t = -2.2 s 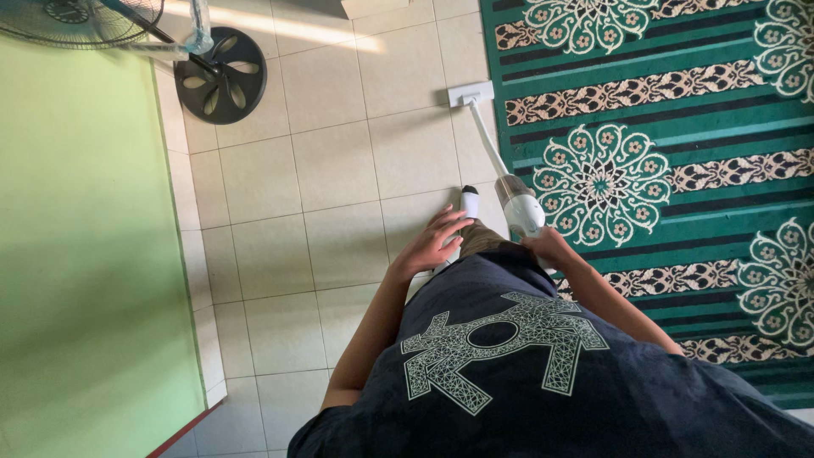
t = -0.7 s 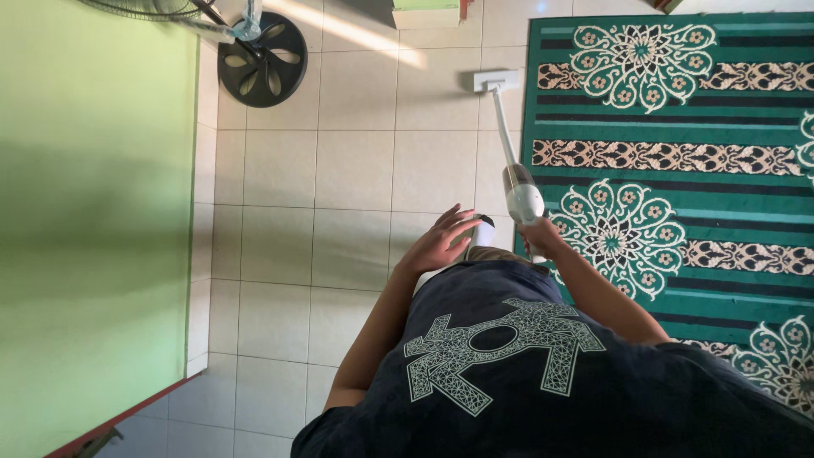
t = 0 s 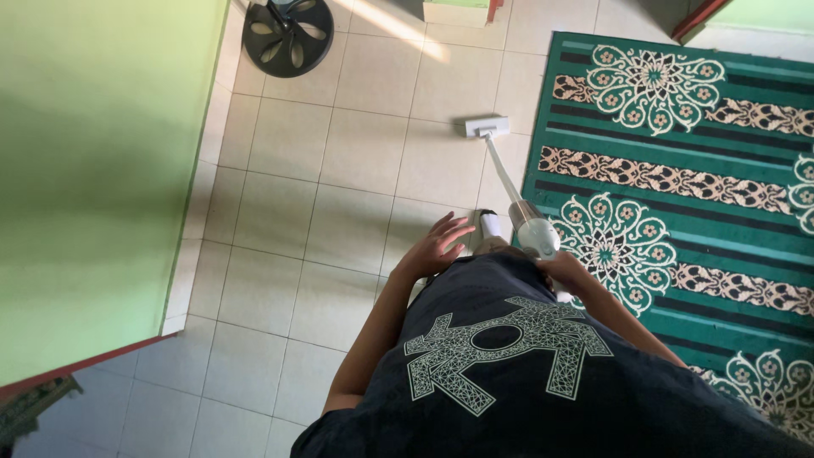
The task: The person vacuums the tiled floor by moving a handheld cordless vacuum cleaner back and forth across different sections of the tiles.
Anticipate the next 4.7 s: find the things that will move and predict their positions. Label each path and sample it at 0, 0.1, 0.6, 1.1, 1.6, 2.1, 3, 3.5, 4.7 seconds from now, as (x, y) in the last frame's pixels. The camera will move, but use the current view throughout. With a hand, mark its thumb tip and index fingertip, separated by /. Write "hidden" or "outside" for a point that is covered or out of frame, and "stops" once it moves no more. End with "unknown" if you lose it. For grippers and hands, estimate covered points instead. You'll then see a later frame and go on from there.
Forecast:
white cordless stick vacuum cleaner: (524, 216) (524, 202) (513, 96) (533, 103) (530, 94) (594, 156) (535, 75) (516, 46) (386, 24)
left hand: (463, 248)/(473, 229) (462, 244)/(472, 226) (490, 204)/(495, 183) (517, 169)/(516, 149) (534, 186)/(531, 165) (594, 229)/(582, 211) (586, 133)/(575, 114) (567, 77)/(554, 60) (426, 45)/(414, 28)
right hand: (535, 264)/(539, 271) (532, 245)/(537, 253) (515, 132)/(520, 136) (547, 143)/(553, 146) (541, 131)/(547, 134) (632, 188)/(638, 183) (573, 94)/(579, 92) (560, 57)/(562, 55) (425, 29)/(432, 28)

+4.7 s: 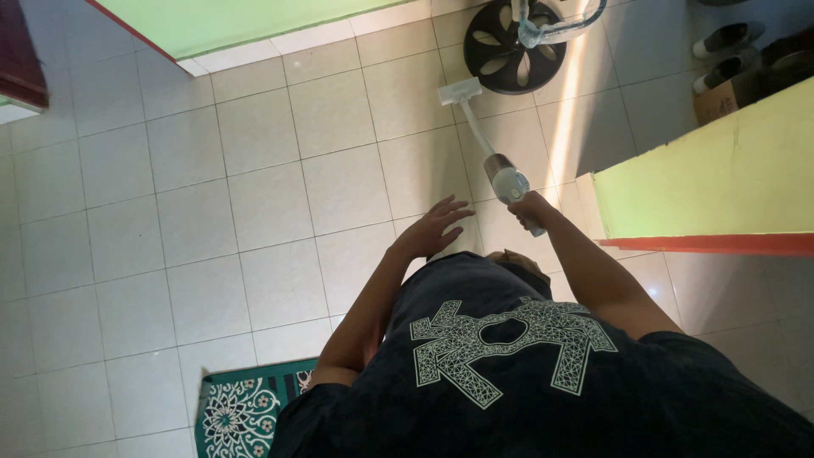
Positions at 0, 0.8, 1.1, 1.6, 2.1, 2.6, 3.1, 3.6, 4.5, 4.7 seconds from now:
white cordless stick vacuum cleaner: (500, 168) (473, 67) (472, 52) (459, 51) (440, 136) (455, 198) (433, 111) (429, 82) (410, 99) (410, 139)
left hand: (461, 231)/(473, 212) (447, 127)/(454, 107) (449, 107)/(457, 86) (437, 110)/(445, 89) (387, 189)/(395, 169) (381, 220)/(390, 200) (382, 188)/(390, 167) (379, 151)/(384, 130) (366, 180)/(372, 160) (351, 196)/(357, 175)
right hand: (509, 209)/(515, 214) (474, 107)/(479, 111) (473, 94)/(478, 97) (459, 92)/(464, 97) (444, 180)/(449, 184) (471, 248)/(475, 251) (440, 150)/(446, 153) (434, 122)/(440, 125) (411, 138)/(418, 144) (411, 180)/(418, 185)

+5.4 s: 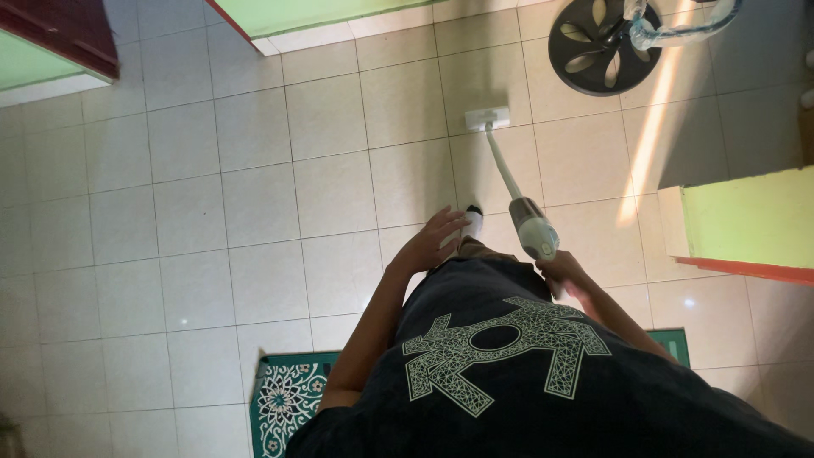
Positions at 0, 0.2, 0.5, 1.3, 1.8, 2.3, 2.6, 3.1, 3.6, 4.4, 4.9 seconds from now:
white cordless stick vacuum cleaner: (525, 214) (516, 170) (505, 95) (510, 105) (485, 93) (480, 201) (482, 226) (462, 135) (454, 107) (455, 87) (433, 132)
left hand: (459, 243)/(468, 223) (464, 228)/(474, 208) (468, 190)/(476, 170) (466, 154)/(474, 133) (450, 185)/(458, 164) (409, 238)/(419, 220) (404, 252)/(414, 233) (403, 225)/(413, 205) (401, 181)/(409, 161) (403, 170)/(411, 150) (371, 203)/(379, 185)
right hand: (536, 263)/(541, 268) (522, 215)/(529, 219) (506, 135)/(513, 139) (518, 151)/(524, 154) (483, 133)/(490, 138) (483, 250)/(490, 251) (493, 278)/(498, 283) (466, 174)/(472, 180) (453, 149)/(460, 154) (458, 127)/(464, 133) (430, 176)/(437, 180)

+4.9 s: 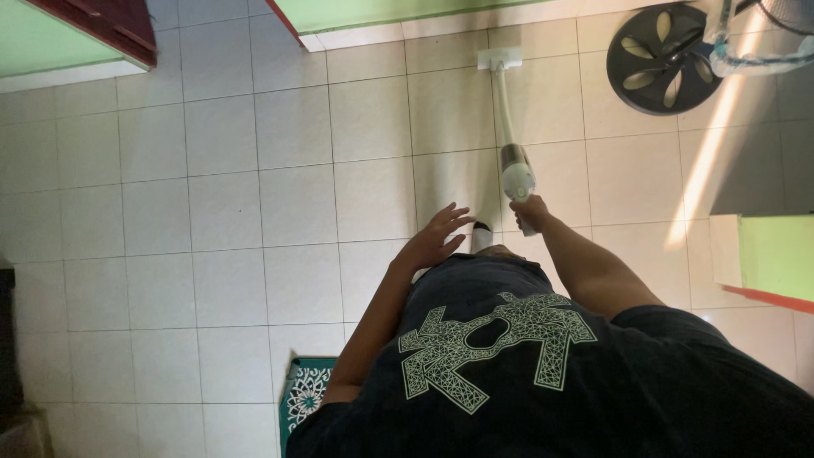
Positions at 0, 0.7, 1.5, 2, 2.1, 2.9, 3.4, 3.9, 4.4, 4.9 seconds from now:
white cordless stick vacuum cleaner: (514, 159) (490, 268) (486, 130) (489, 185) (494, 203) (478, 118) (475, 113) (453, 209) (447, 270) (448, 230)
left hand: (464, 239)/(473, 220) (417, 294)/(428, 276) (414, 235)/(425, 218) (418, 207)/(430, 188) (418, 204)/(430, 187) (416, 203)/(427, 183) (411, 208)/(421, 188) (373, 258)/(383, 238) (369, 303)/(381, 287) (361, 278)/(373, 261)
right hand: (507, 204)/(513, 208) (492, 321)/(498, 324) (488, 171)/(493, 173) (487, 236)/(498, 236) (495, 252)/(507, 252) (479, 161)/(486, 163) (475, 155)/(482, 159) (449, 255)/(460, 257) (452, 326)/(459, 328) (453, 283)/(459, 286)

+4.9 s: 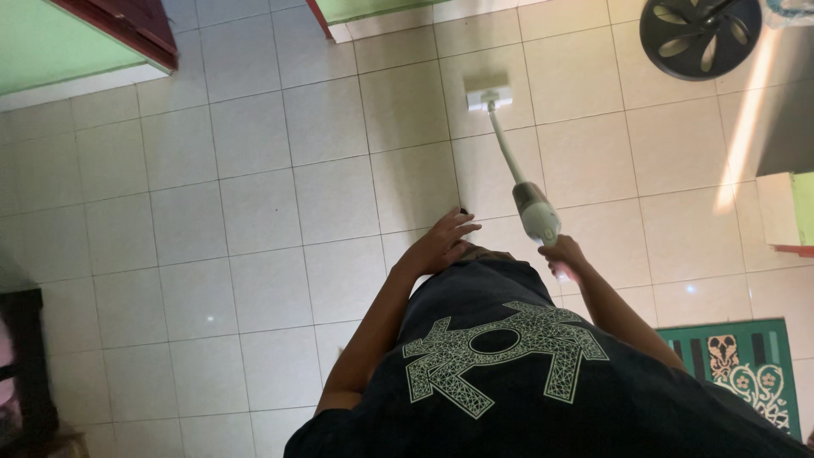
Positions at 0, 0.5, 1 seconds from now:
white cordless stick vacuum cleaner: (529, 198) (510, 91) (522, 150)
left hand: (467, 246)/(478, 227) (463, 184)/(473, 164) (460, 176)/(468, 158)
right hand: (539, 252)/(546, 255) (512, 134)/(517, 136) (528, 202)/(538, 207)

